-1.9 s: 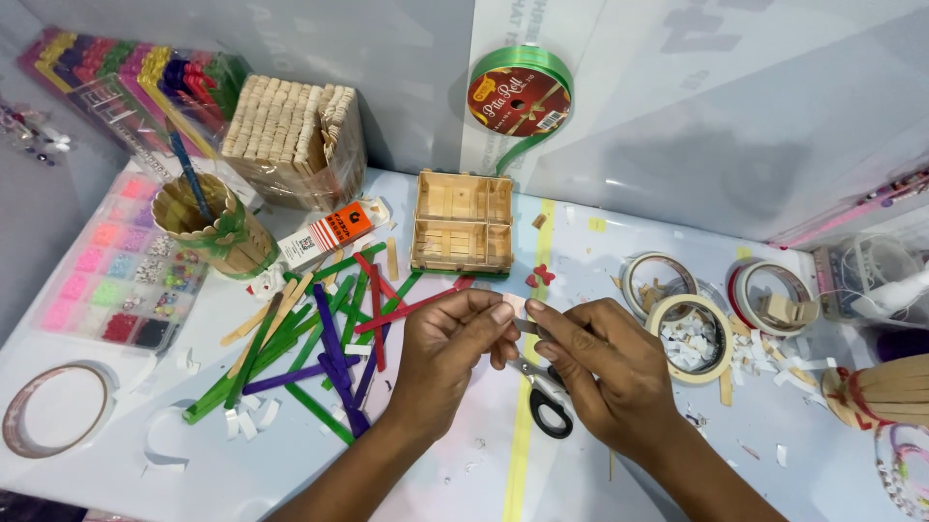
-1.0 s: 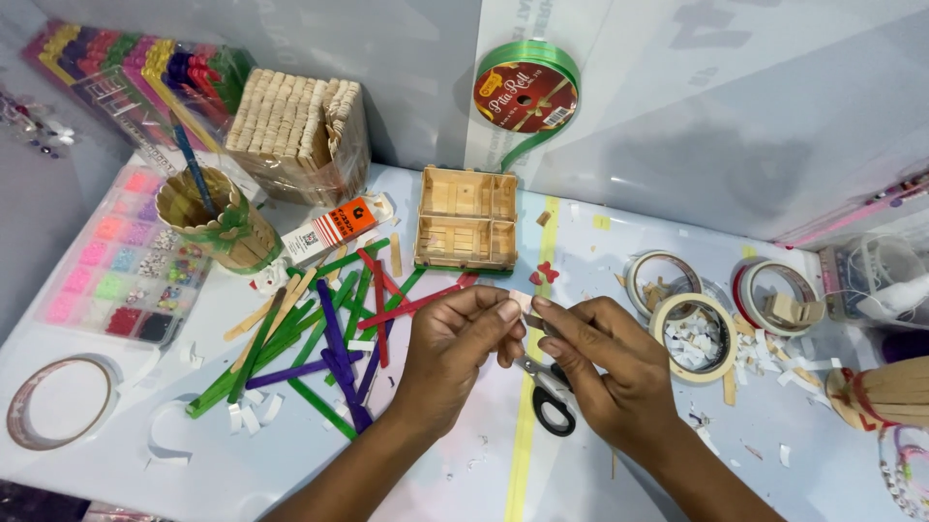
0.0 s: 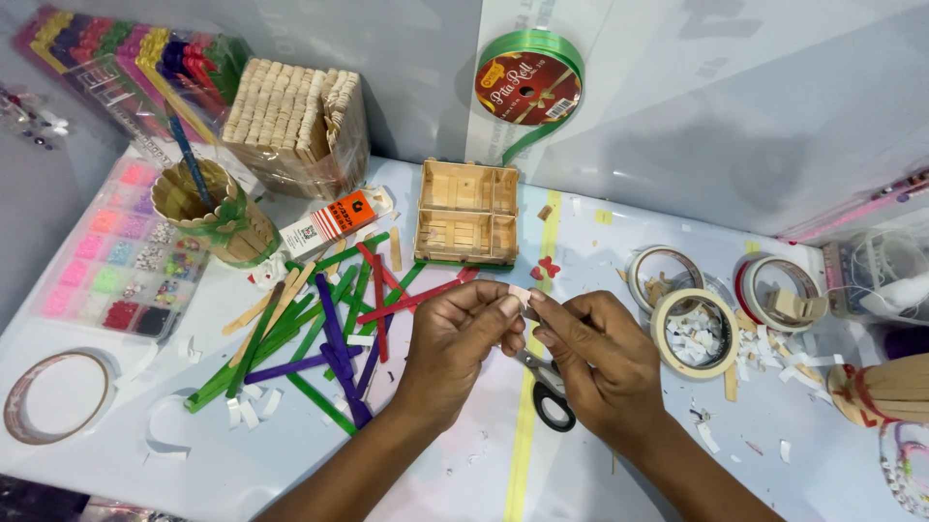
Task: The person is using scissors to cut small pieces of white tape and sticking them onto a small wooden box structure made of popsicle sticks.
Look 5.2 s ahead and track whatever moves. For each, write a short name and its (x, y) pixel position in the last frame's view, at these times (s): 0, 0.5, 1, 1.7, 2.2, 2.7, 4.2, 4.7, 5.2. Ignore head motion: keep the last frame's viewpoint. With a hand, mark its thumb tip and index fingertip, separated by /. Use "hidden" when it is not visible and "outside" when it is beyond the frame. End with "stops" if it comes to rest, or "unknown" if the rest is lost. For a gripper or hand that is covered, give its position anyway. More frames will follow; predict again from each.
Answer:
yellow utility knife: (536, 315) (535, 314) (601, 325) (597, 309) (594, 311) hidden (533, 310) stops
left hand: (516, 303)/(526, 304) (515, 303)/(527, 306) (524, 308)/(526, 302) (511, 302)/(510, 297) (509, 301)/(506, 298) (506, 300)/(512, 311) (512, 308)/(518, 313) stops
right hand: (546, 327)/(539, 296) (547, 333)/(539, 295) (539, 311)/(541, 307) (547, 299)/(541, 306) (544, 303)/(547, 322) (562, 309)/(536, 296) (549, 320)/(532, 302) stops

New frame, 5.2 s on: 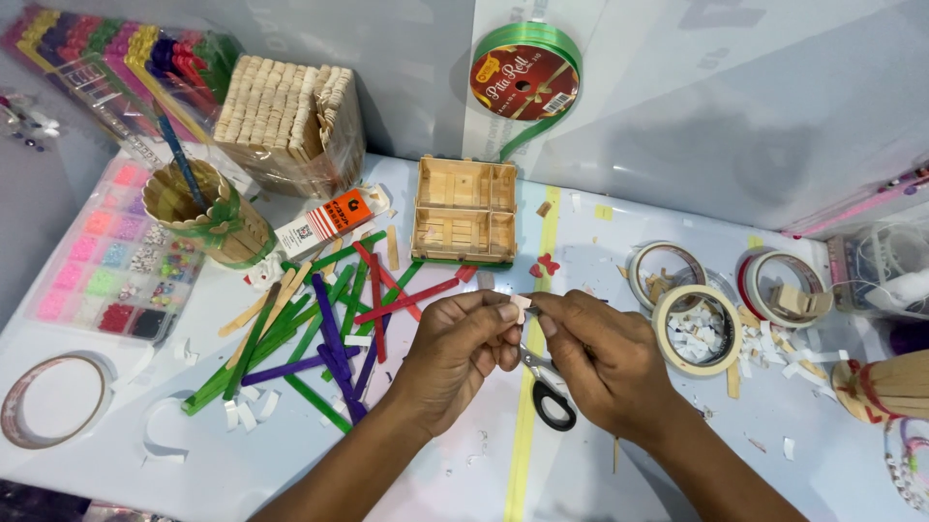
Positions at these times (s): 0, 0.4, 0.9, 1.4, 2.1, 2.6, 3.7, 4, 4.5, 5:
yellow utility knife: hidden hidden hidden hidden hidden hidden hidden hidden (522, 296) (555, 343)
right hand: (549, 321)/(530, 300) (549, 321)/(524, 294) (547, 323)/(522, 294) (546, 321)/(522, 294) (542, 322)/(530, 292) (542, 313)/(527, 289) (537, 298)/(534, 275) (544, 307)/(541, 271) (560, 318)/(555, 304) (557, 304)/(538, 304)

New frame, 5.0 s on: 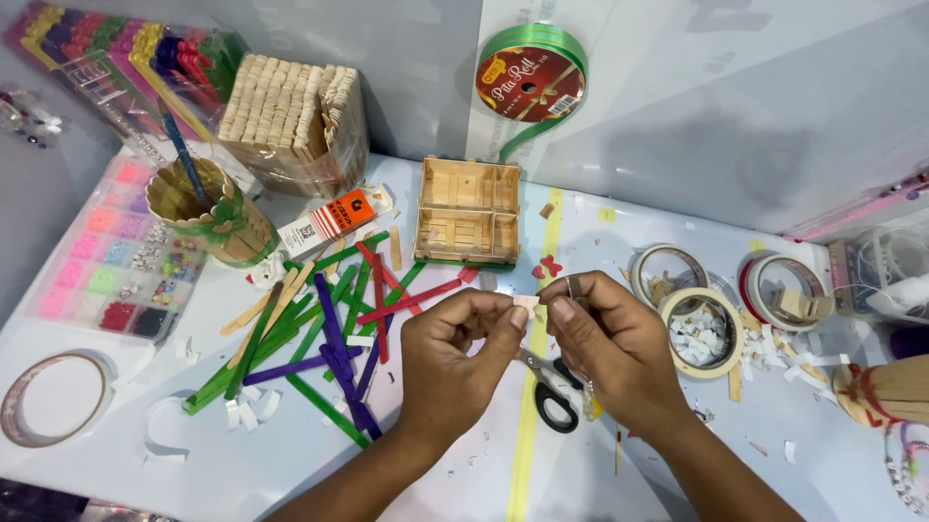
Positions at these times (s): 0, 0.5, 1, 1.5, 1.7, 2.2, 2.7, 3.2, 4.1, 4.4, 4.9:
small pink and red craft piece: (525, 304) (532, 308) (511, 289) (507, 289) (500, 286) (525, 303) stops
yellow utility knife: hidden hidden (596, 305) (627, 355) stops
black-handled scissors: (547, 378) (547, 378) (547, 378) (544, 381) (550, 372) (560, 356) (541, 352) (539, 351) (535, 341) (536, 342) (545, 349)
left hand: (522, 313)/(521, 316) (531, 317)/(534, 313) (510, 297)/(509, 302) (506, 296)/(505, 308) (500, 295)/(497, 303) (524, 310)/(523, 318) (522, 312)/(526, 320) (522, 312)/(523, 316) (518, 306)/(520, 324) (520, 308)/(520, 326) (523, 316)/(523, 320)
right hand: (560, 306)/(541, 306) (551, 309)/(543, 323) (583, 309)/(596, 265) (558, 404)/(549, 363) (567, 408)/(555, 366) (547, 402)/(534, 357) (531, 394)/(523, 342) (528, 394)/(520, 342) (523, 386)/(516, 345) (528, 389)/(518, 343) (543, 401)/(529, 357)

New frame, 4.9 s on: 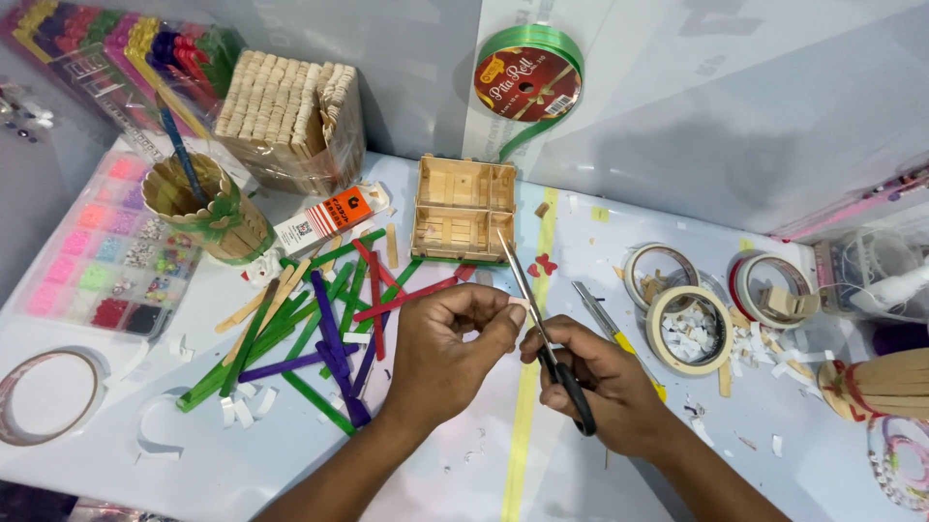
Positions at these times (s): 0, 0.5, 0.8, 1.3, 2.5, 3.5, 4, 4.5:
small pink and red craft piece: (517, 303) (534, 309) (530, 308) (532, 318) (526, 326) (529, 311) stops
black-handled scissors: (544, 339) (558, 344) (551, 343) (556, 349) (558, 361) stops
left hand: (520, 311)/(520, 315) (540, 324)/(536, 314) (532, 320)/(534, 320) (537, 327)/(539, 333) (527, 335)/(524, 343) (525, 317)/(528, 321) stops
right hand: (540, 395)/(526, 352) (540, 398)/(531, 339) (539, 398)/(537, 335) (550, 409)/(529, 357) (560, 422)/(541, 368) (544, 405)/(534, 360) (550, 411)/(541, 340) (564, 420)/(564, 347)

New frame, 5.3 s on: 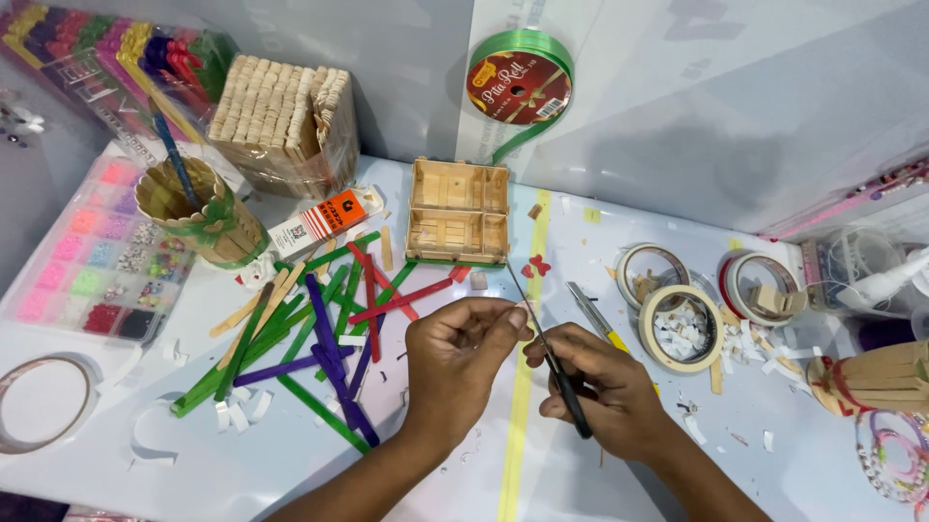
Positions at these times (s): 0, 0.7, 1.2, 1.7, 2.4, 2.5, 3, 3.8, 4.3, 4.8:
small pink and red craft piece: (524, 307) (526, 317) (526, 318) (529, 322) (532, 328) (532, 328) (498, 300) (525, 313) (526, 309) (513, 293)
black-handled scissors: (549, 351) (550, 357) (549, 356) (550, 356) (551, 358) (551, 358) (556, 349) (550, 352) (570, 332) (544, 356)
left hand: (521, 316)/(524, 316) (524, 322)/(527, 323) (524, 324)/(527, 325) (525, 324)/(526, 325) (528, 330)/(530, 330) (524, 332)/(529, 333) (502, 297)/(532, 314) (525, 318)/(530, 325) (517, 307)/(526, 311) (506, 294)/(511, 290)
right hand: (541, 408)/(545, 336) (544, 407)/(542, 341) (545, 413)/(551, 342) (549, 413)/(533, 346) (547, 415)/(538, 337) (546, 415)/(532, 340) (551, 400)/(536, 337) (545, 406)/(548, 332) (558, 377)/(558, 319) (529, 400)/(531, 351)

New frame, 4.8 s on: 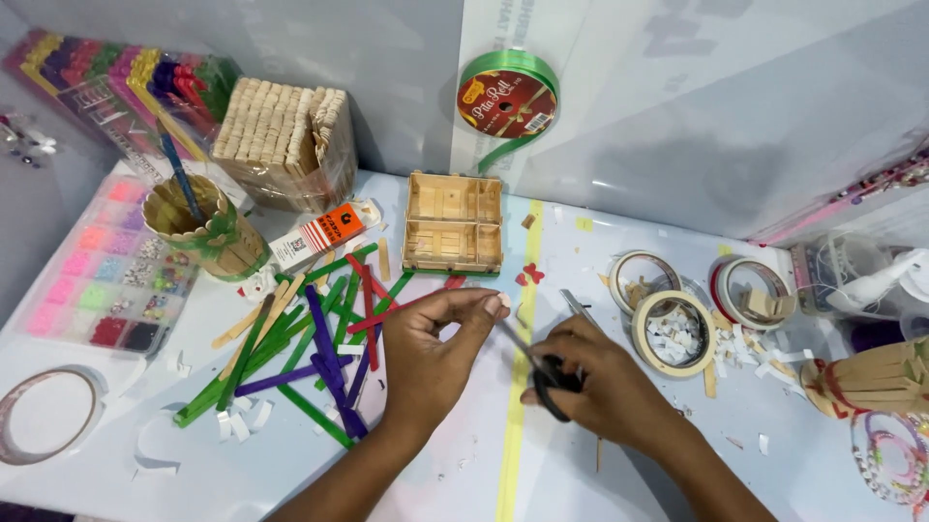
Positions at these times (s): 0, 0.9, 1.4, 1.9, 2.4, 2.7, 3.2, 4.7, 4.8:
small pink and red craft piece: (504, 300) (531, 336) (541, 338) (535, 323) (538, 316) (537, 316) (542, 298) hidden hidden
black-handled scissors: (537, 362) (529, 394) stops
left hand: (496, 301)/(501, 298) (517, 323)/(524, 327) (497, 321)/(527, 327) (535, 333)/(536, 326) (534, 329)/(533, 336) (524, 320)/(523, 316) (511, 314)/(517, 315) (359, 244)/(381, 229) (387, 245)/(406, 233)
right hand: (524, 406)/(525, 357) (560, 329)/(534, 346) (555, 329)/(546, 343) (546, 321)/(540, 331) (549, 315)/(544, 322) (549, 314)/(543, 321) (555, 301)/(549, 306) (487, 301)/(476, 289) (483, 297)/(471, 284)

